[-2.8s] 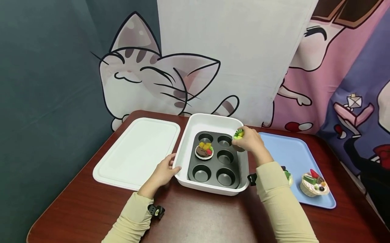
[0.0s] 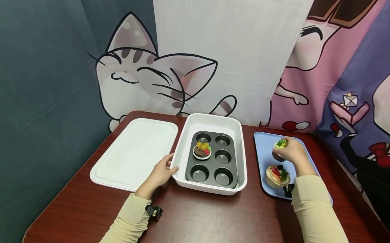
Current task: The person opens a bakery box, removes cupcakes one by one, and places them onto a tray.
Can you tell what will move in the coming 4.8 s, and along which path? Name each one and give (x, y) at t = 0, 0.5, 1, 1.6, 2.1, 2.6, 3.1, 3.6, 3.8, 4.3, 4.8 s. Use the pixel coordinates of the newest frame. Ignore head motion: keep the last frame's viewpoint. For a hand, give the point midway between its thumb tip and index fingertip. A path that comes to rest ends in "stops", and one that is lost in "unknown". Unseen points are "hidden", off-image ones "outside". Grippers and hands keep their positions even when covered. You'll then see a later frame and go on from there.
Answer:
cupcake with green and yellow fruit: (281, 148) (288, 152) (294, 155) (299, 157) (302, 159) (304, 159) (303, 158) (301, 163) stops
right hand: (279, 146) (286, 149) (292, 152) (297, 153) (300, 155) (302, 155) (302, 156) (299, 150) (298, 148) (295, 146) (288, 144)

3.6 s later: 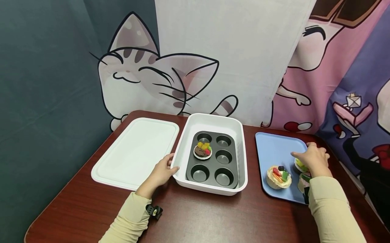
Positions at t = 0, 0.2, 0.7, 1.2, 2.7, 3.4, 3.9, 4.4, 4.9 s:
right hand: (301, 151) (299, 149) (297, 147) (289, 145) (270, 140) (265, 138) (259, 137) (251, 136) (245, 135)

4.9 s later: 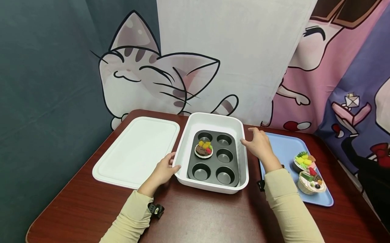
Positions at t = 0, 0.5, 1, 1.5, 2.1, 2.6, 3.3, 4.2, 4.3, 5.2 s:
right hand: (246, 134) (243, 132) (238, 131) (235, 129) (229, 128) (221, 129) (208, 134) (198, 149) stops

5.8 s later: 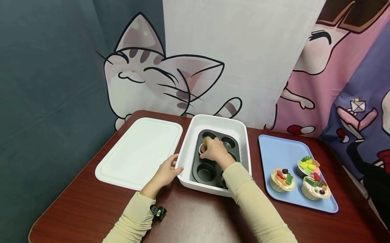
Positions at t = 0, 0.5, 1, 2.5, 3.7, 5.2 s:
chocolate-topped cupcake: (205, 147) (206, 142) (214, 144) (230, 140) (248, 144) (268, 149)
right hand: (204, 151) (205, 144) (212, 145) (229, 139) (246, 141) (267, 147)

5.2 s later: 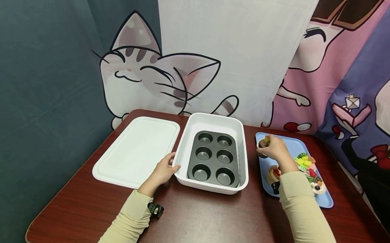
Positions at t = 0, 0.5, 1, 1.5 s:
chocolate-topped cupcake: (264, 146) (269, 150) (271, 153) (272, 155)
right hand: (263, 144) (268, 147) (270, 151) (270, 155)

